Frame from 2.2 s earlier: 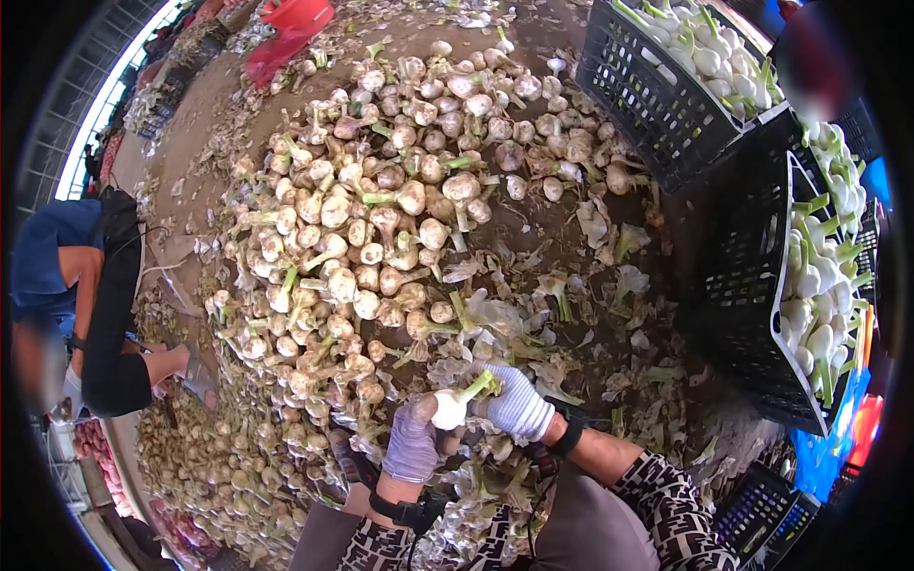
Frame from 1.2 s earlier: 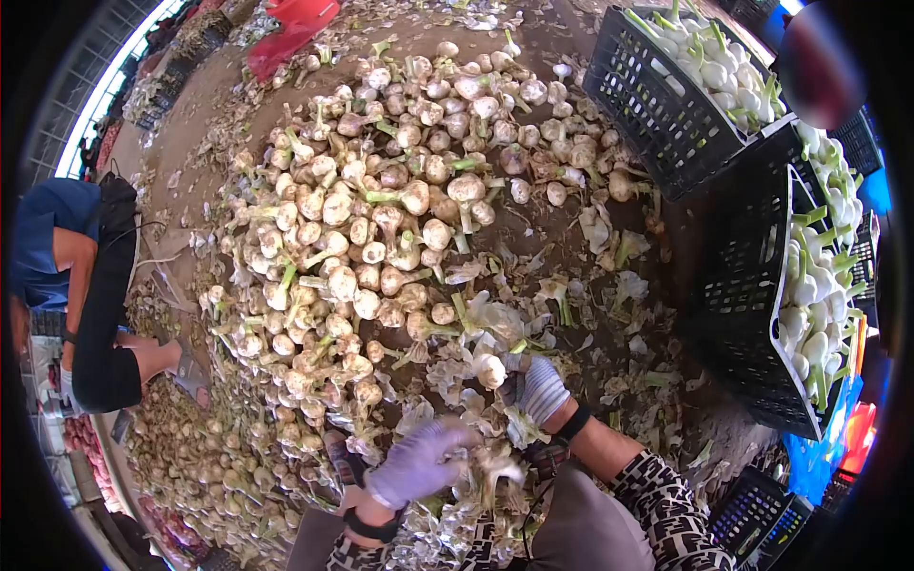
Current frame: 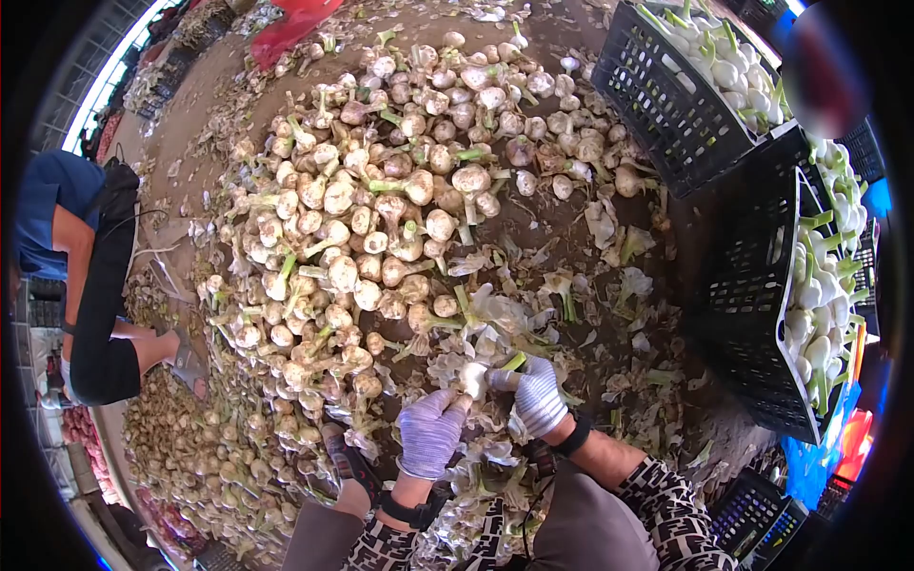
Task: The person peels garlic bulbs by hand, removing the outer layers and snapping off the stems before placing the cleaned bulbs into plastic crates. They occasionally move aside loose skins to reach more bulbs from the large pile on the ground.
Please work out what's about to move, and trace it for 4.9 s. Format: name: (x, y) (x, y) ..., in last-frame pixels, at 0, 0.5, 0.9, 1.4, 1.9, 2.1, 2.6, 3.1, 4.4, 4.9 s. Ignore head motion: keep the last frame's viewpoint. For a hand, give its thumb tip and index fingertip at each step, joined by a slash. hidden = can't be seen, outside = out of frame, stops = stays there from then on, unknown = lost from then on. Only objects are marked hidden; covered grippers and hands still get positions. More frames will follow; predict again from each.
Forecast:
garlic bulb with green stem: (474, 380) (476, 387) (477, 389) (419, 423) (400, 438) (428, 428) (461, 417) (481, 425) (469, 410) (447, 447)
garlic bulb with green stem: (420, 318) (420, 318) (420, 318) (420, 318) (424, 369) (426, 391) (484, 397) (494, 392) (521, 398) (539, 349)
left hand: (465, 400)/(460, 399) (449, 396)/(452, 394) (470, 404)/(460, 398) (412, 405)/(423, 399) (413, 409)/(391, 373) (452, 412)/(422, 370) (490, 408)/(469, 375) (484, 383)/(496, 382) (470, 386)/(464, 362) (470, 424)/(466, 399)
right hand: (494, 370)/(492, 369) (505, 375)/(495, 378) (501, 371)/(487, 375) (444, 396)/(443, 376) (453, 353)/(449, 345) (466, 363)/(453, 357) (496, 380)/(483, 360) (523, 390)/(506, 352) (535, 363)/(532, 384) (564, 319)/(555, 332)

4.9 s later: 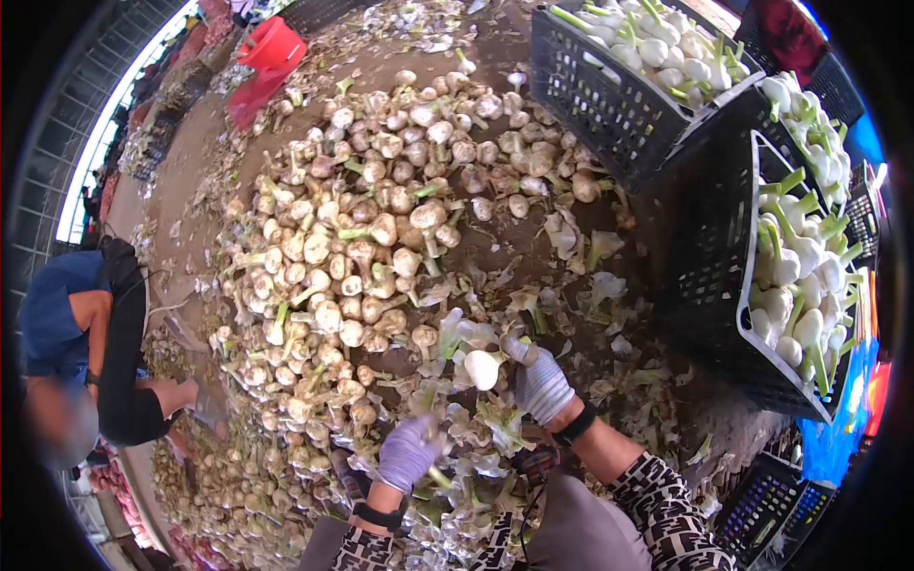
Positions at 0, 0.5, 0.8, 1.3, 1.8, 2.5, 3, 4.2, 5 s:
garlic bulb with green stem: (426, 463) (449, 411) hidden hidden hidden hidden hidden hidden hidden
garlic bulb with green stem: (481, 368) (420, 378) hidden hidden hidden hidden hidden hidden hidden
garlic bulb with green stem: hidden hidden hidden hidden hidden (345, 439) (343, 439) (399, 437) (378, 437)
left hand: (445, 440)/(440, 418) (404, 401)/(408, 384) (406, 425)/(393, 401) outside/(247, 568) (288, 513)/(280, 500) (362, 455)/(333, 426) (310, 440)/(339, 420) (362, 439)/(355, 427) (397, 447)/(366, 433)
right hand: (509, 338)/(504, 350) (455, 382)/(444, 364) (753, 14)/(738, 4) unknown

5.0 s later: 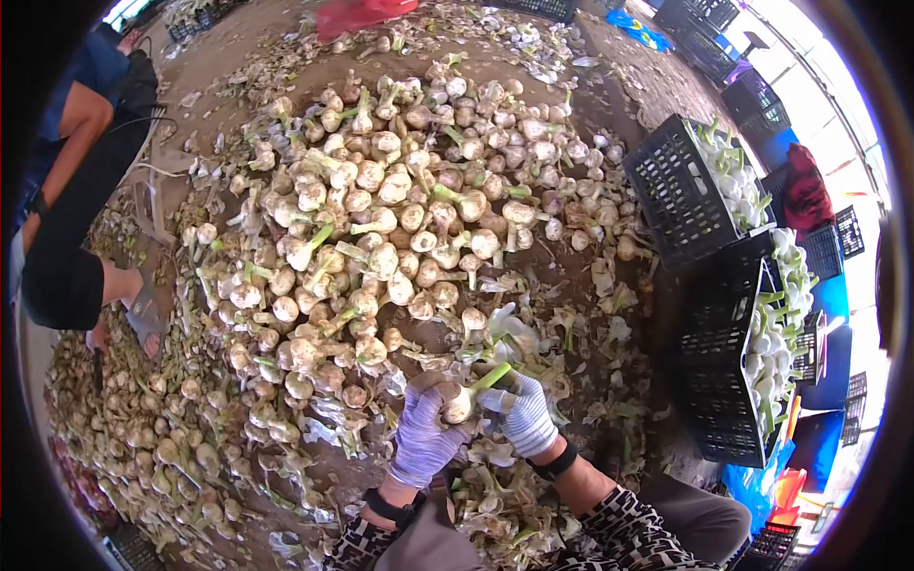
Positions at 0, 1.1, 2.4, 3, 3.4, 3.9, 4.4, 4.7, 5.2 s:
garlic bulb with green stem: (457, 405) (433, 418) (482, 392) (468, 395) (480, 386) (490, 383) (495, 382) (538, 365) hidden
left hand: (470, 420)/(453, 397) (419, 400)/(447, 407) (478, 404)/(469, 377) (474, 404)/(468, 374) (461, 407)/(455, 381) (468, 420)/(468, 412) (474, 404)/(477, 407) (469, 415)/(462, 404) (462, 412)/(464, 391)
right hand: (482, 396)/(477, 376) (476, 388)/(472, 353) (504, 387)/(502, 377) (482, 422)/(483, 402) (495, 401)/(497, 382) (505, 397)/(507, 378) (521, 383)/(520, 373) (571, 359)/(561, 362) (769, 373)/(772, 363)

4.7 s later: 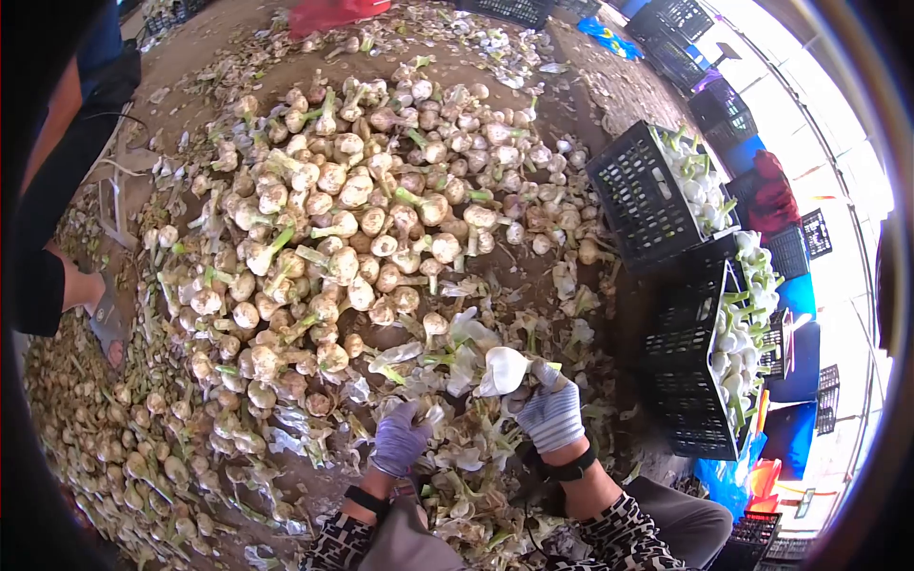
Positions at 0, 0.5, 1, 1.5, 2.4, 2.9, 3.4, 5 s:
garlic bulb with green stem: (331, 357) (331, 357) (331, 357) (360, 400) (373, 417) (375, 421) (374, 410) (373, 406)
left hand: (435, 421)/(427, 410) (428, 418)/(428, 397) (448, 469)/(458, 452) (372, 419)/(339, 381) (338, 406)/(358, 390) (341, 402)/(367, 400) (392, 427)/(357, 388) (390, 425)/(363, 387)
right hand: (537, 362)/(526, 366) (737, 369)/(739, 360) (371, 377)/(359, 345) (379, 369)/(378, 366) (399, 396)/(391, 372) (397, 404)/(393, 398) (383, 397)/(382, 387) (398, 411)/(392, 399)

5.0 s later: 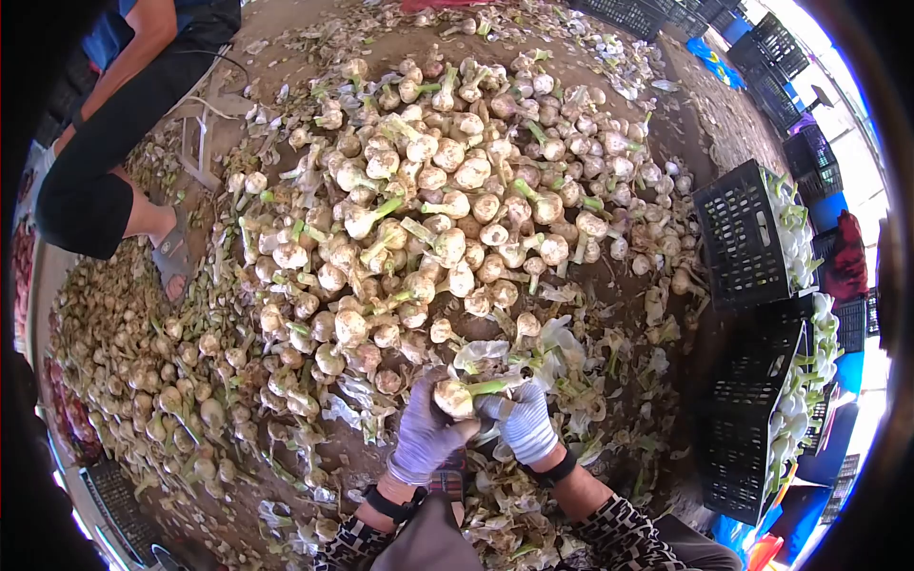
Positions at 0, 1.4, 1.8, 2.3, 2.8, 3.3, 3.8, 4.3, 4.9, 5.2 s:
garlic bulb with green stem: (453, 397) (432, 404) (449, 406) (467, 415) (493, 406) (516, 386) (516, 391) (499, 386) (463, 452) (410, 444)
left hand: (473, 422)/(453, 378) (389, 406)/(446, 400) (427, 404)/(454, 388) (454, 417)/(464, 402) (459, 399)/(449, 377) (486, 443)/(490, 421) (508, 462)/(508, 455) (485, 391)/(507, 368) (466, 433)/(480, 422) (412, 420)/(418, 411)
right hand: (481, 408)/(477, 395) (516, 392)/(503, 391) (477, 403)/(486, 391) (516, 348)/(530, 317) (512, 398)/(505, 387) (544, 377)/(540, 369) (543, 375)/(533, 365) (577, 372)/(552, 383) (452, 372)/(433, 327) (382, 351)/(355, 304)

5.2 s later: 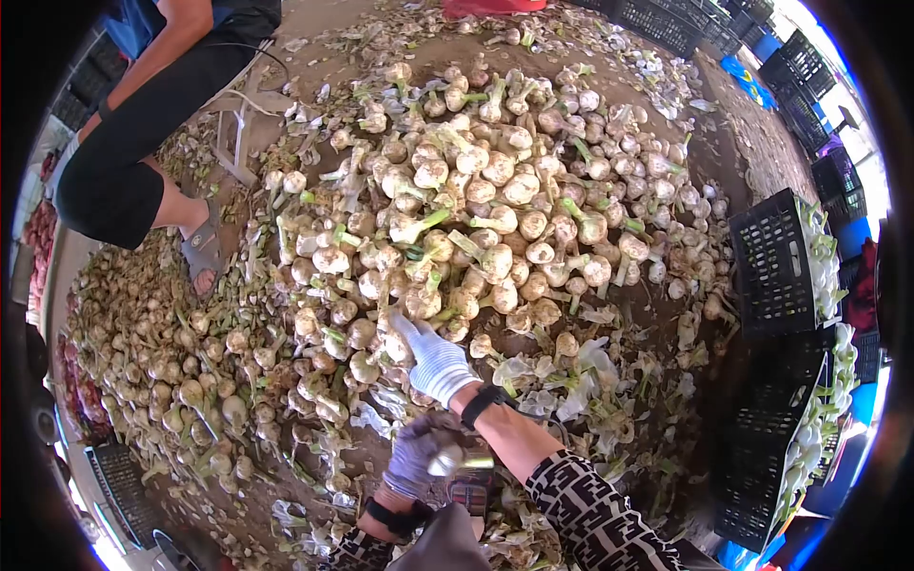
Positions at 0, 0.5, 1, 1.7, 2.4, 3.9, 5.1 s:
garlic bulb with green stem: (446, 460) (461, 441) (472, 451) (487, 464) (504, 469) (523, 473) (542, 443)
garlic bulb with green stem: (397, 343) (454, 402) (494, 424) (489, 421) (523, 423) (588, 417) (551, 385)
left hand: (450, 436)/(456, 427) (471, 414)/(455, 378) (496, 445)/(491, 399) (503, 445)/(488, 398) (529, 449)/(509, 402) (558, 450)/(552, 443) (558, 429)/(555, 409)
right hand: (421, 363)/(397, 315) (497, 403)/(498, 363) (509, 406)/(507, 397) (520, 427)/(512, 406) (552, 414)/(546, 400) (616, 419)/(618, 407) (579, 452)/(577, 423)

